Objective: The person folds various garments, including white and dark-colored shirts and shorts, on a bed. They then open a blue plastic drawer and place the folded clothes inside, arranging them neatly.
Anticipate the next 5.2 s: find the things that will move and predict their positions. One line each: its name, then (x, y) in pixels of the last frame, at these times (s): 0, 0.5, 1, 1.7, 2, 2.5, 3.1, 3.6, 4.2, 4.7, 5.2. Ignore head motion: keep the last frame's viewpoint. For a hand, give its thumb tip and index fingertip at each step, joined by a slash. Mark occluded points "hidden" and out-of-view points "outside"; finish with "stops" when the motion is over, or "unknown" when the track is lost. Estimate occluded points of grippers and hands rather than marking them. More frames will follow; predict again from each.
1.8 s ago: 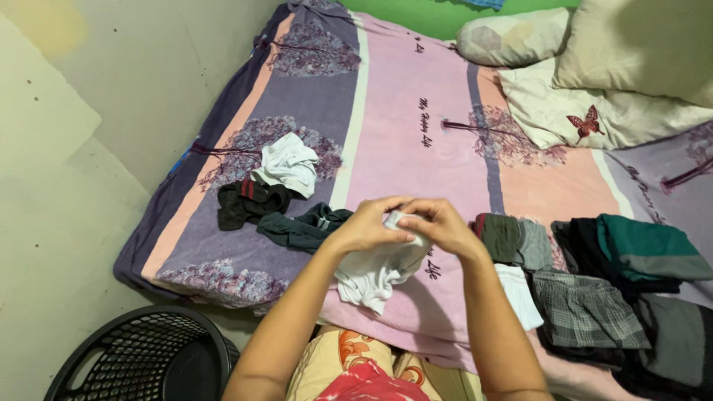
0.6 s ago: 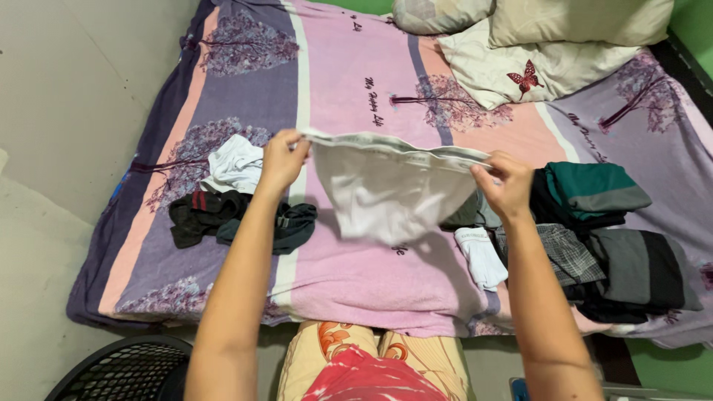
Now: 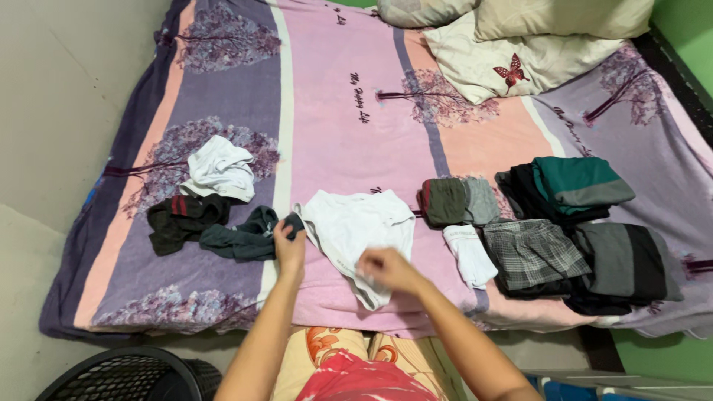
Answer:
white briefs: (359, 236) (365, 242) (370, 237) (390, 247) (378, 262) (367, 261) (390, 265) (393, 245) (396, 268) (380, 257) (409, 261)
left hand: (305, 234)/(285, 223) (339, 243)/(335, 236) (333, 235)/(335, 219) (315, 238)/(339, 235) (323, 242)/(340, 243) (333, 243)/(327, 242) (380, 251)/(407, 247) (385, 221)/(389, 210) (378, 295)/(368, 284) (369, 251)/(348, 234) (393, 251)/(372, 224)
right hand: (366, 272)/(364, 271) (389, 215)/(398, 206) (414, 213)/(406, 206) (462, 215)/(461, 214) (438, 219)/(441, 229) (400, 239)/(404, 225) (430, 230)/(402, 226) (416, 241)/(410, 221) (414, 294)/(403, 279) (394, 236)/(399, 238) (422, 252)/(426, 246)

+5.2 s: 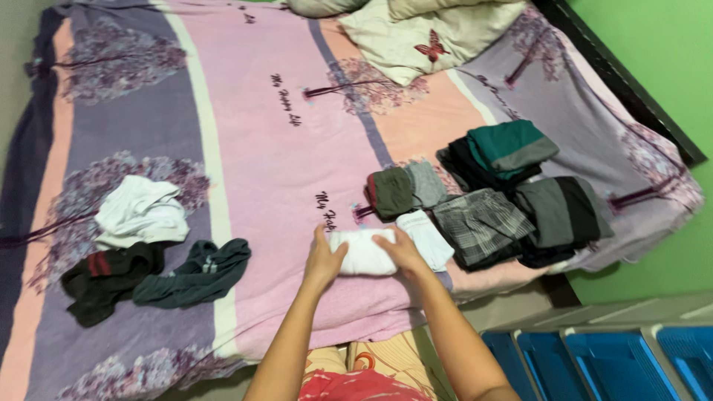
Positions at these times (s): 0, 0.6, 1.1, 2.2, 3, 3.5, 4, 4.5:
white briefs: (363, 252) (424, 237) (426, 221) (411, 238) stops
dark teal striped briefs: (195, 275) (195, 275) (195, 275) (179, 264) (248, 245) (281, 211) (278, 210) (288, 255)
left hand: (346, 245)/(320, 222) (414, 236)/(383, 226) (402, 238)/(384, 226) (197, 270)/(188, 256) (211, 236)/(207, 231) (208, 199)/(210, 196) (233, 209)/(221, 194) (256, 255)/(251, 251)
right hand: (376, 238)/(378, 231) (433, 253)/(443, 241) (420, 247)/(420, 234) (213, 259)/(210, 243) (307, 194)/(301, 196) (337, 189)/(338, 170) (351, 214)/(333, 224) (305, 208)/(294, 198)

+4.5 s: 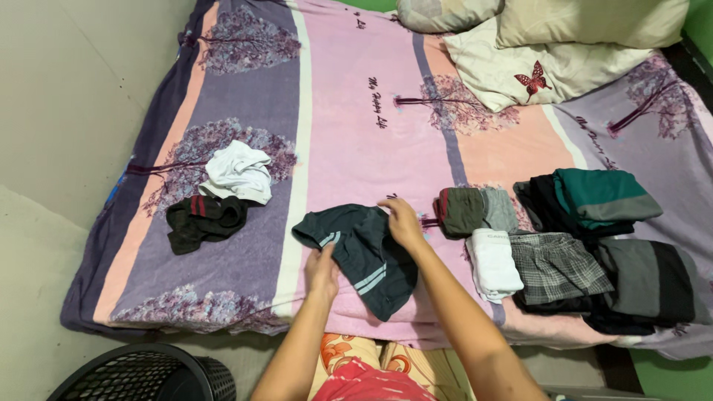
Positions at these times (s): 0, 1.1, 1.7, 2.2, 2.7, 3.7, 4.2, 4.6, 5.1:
dark teal striped briefs: (362, 254) (374, 253) (388, 233) (400, 249) (392, 266) (419, 257) (420, 272) (416, 269) (471, 262)
left hand: (329, 247)/(324, 242) (354, 238)/(350, 222) (363, 241)/(369, 221) (340, 252)/(359, 250) (346, 237)/(348, 243) (414, 241)/(420, 232) (400, 280)/(397, 262) (409, 258)/(388, 230) (459, 255)/(444, 209)
right hand: (386, 215)/(378, 203) (388, 230)/(395, 217) (437, 230)/(432, 217) (465, 237)/(456, 237) (442, 247)/(437, 236) (442, 265)/(439, 226) (430, 281)/(428, 270) (427, 264)/(427, 255) (472, 252)/(468, 247)

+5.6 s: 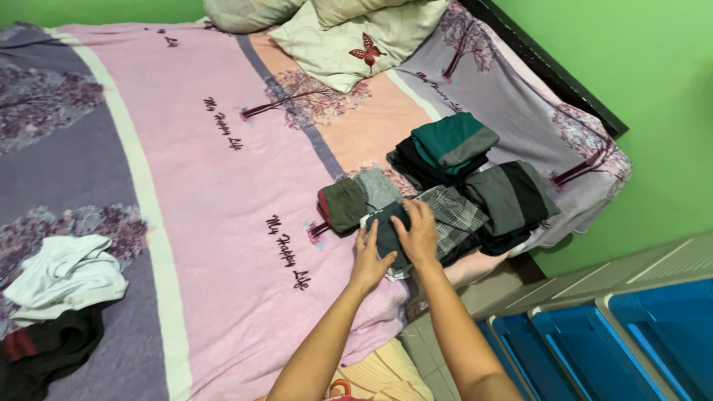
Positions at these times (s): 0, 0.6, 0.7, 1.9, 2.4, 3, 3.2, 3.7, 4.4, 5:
white briefs: (65, 275) (65, 275) (65, 275) (42, 263) (139, 273) (220, 256) (234, 246) (242, 226) (250, 270) (249, 269)
left hand: (395, 257)/(372, 221) (362, 243)/(341, 215) (326, 238)/(309, 215) (129, 307)/(101, 301) (181, 262)/(140, 242) (186, 240)/(182, 236) (212, 246)/(208, 231) (167, 236)/(164, 225) (168, 303)/(196, 296) (231, 288)/(231, 273)
right hand: (393, 222)/(405, 201) (358, 219)/(357, 204) (327, 218)/(323, 208) (122, 270)/(114, 260) (183, 212)/(170, 208) (277, 200)/(264, 196) (300, 215)/(286, 193) (343, 197)/(319, 189) (303, 272)/(289, 273) (289, 215)/(294, 201)

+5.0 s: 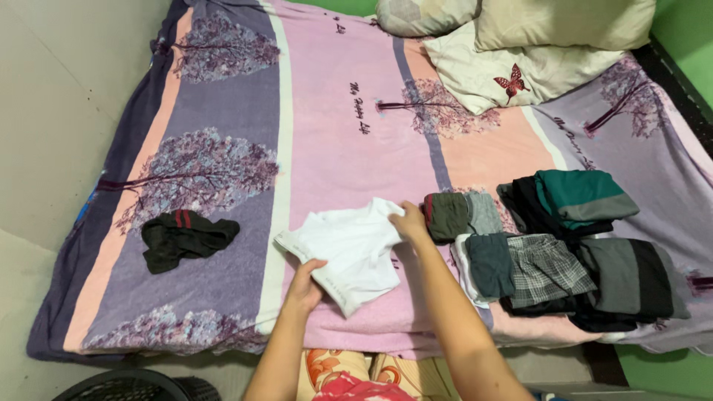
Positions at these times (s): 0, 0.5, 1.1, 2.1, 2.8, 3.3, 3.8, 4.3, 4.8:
white briefs: (348, 251) (352, 253) (383, 260) (377, 251) (366, 252) (432, 269) (510, 267) (446, 272) (457, 279)
left hand: (323, 261)/(325, 249) (332, 246)/(343, 234) (371, 233)/(349, 200) (366, 272)/(352, 251) (352, 246)/(325, 232) (426, 260)/(433, 219) (458, 261)/(455, 253) (433, 281)/(407, 252) (444, 296)/(453, 273)
right hand: (389, 219)/(397, 209) (371, 234)/(373, 239) (403, 252)/(393, 225) (389, 267)/(387, 261) (363, 239)/(370, 232) (419, 269)/(414, 247) (519, 246)/(508, 245) (443, 271)/(455, 247) (493, 271)/(504, 243)

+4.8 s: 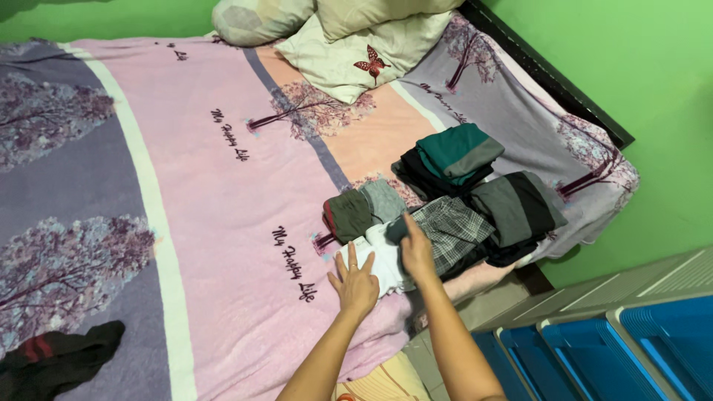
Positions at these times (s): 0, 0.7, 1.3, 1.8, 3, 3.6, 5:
dark teal striped briefs: (399, 232) (339, 201) (346, 214) stops
black briefs with red stripes: (58, 359) (58, 359) (58, 359) (37, 354) (168, 300) (225, 277) (255, 294)
left hand: (372, 279)/(373, 254) (322, 238)/(326, 230) (275, 248)/(269, 235) (159, 304)/(112, 306) (156, 252)/(178, 236) (254, 282)/(222, 244) (178, 302)/(172, 299)
right hand: (405, 238)/(405, 210) (328, 219)/(335, 190) (285, 226)/(291, 194) (187, 293)/(174, 282) (221, 264)/(212, 250) (252, 225)/(248, 230) (321, 222)/(327, 214)

